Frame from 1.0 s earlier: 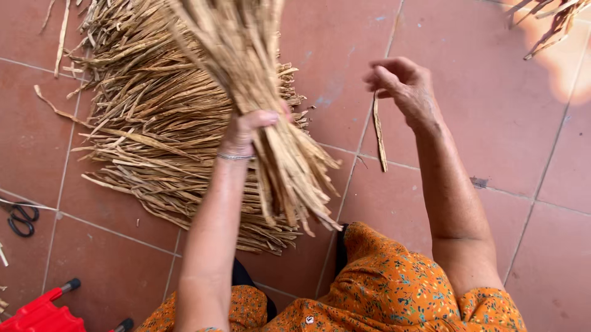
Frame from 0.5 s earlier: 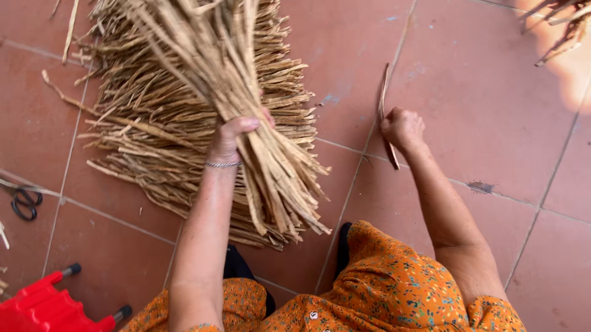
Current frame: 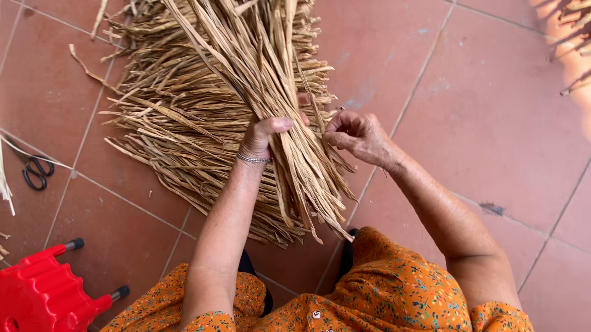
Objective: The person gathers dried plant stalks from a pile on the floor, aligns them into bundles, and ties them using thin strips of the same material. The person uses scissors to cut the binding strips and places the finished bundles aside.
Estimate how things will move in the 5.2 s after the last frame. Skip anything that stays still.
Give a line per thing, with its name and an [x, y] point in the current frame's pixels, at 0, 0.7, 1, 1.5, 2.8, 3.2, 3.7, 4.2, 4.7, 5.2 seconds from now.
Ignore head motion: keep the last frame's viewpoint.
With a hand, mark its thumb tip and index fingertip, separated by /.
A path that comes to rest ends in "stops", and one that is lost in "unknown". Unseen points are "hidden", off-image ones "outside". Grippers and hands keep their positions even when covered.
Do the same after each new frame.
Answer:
bundle of dried stalks: [270, 106] [63, 117] [26, 198] [31, 219] [50, 198] [71, 194] [81, 177] [113, 156] [179, 139] [154, 129]
short dried stalk: [314, 106] [211, 118] [178, 122] [178, 122] hidden hidden hidden hidden hidden hidden
left hand: [288, 122]/[300, 96] [76, 107]/[76, 77] [32, 192]/[31, 161] [37, 219]/[40, 195] [80, 211]/[78, 191] [96, 208]/[96, 188] [111, 202]/[114, 182] [139, 184]/[143, 166] [177, 186]/[187, 156] [173, 162]/[167, 139]
right hand: [328, 137]/[329, 137] [270, 98]/[276, 94] [240, 173]/[241, 154] [263, 198]/[237, 174] [271, 101]/[277, 109] [269, 103]/[271, 101] [259, 67]/[264, 65] [235, 86]/[227, 92] [210, 118]/[203, 124] [191, 138]/[185, 133]

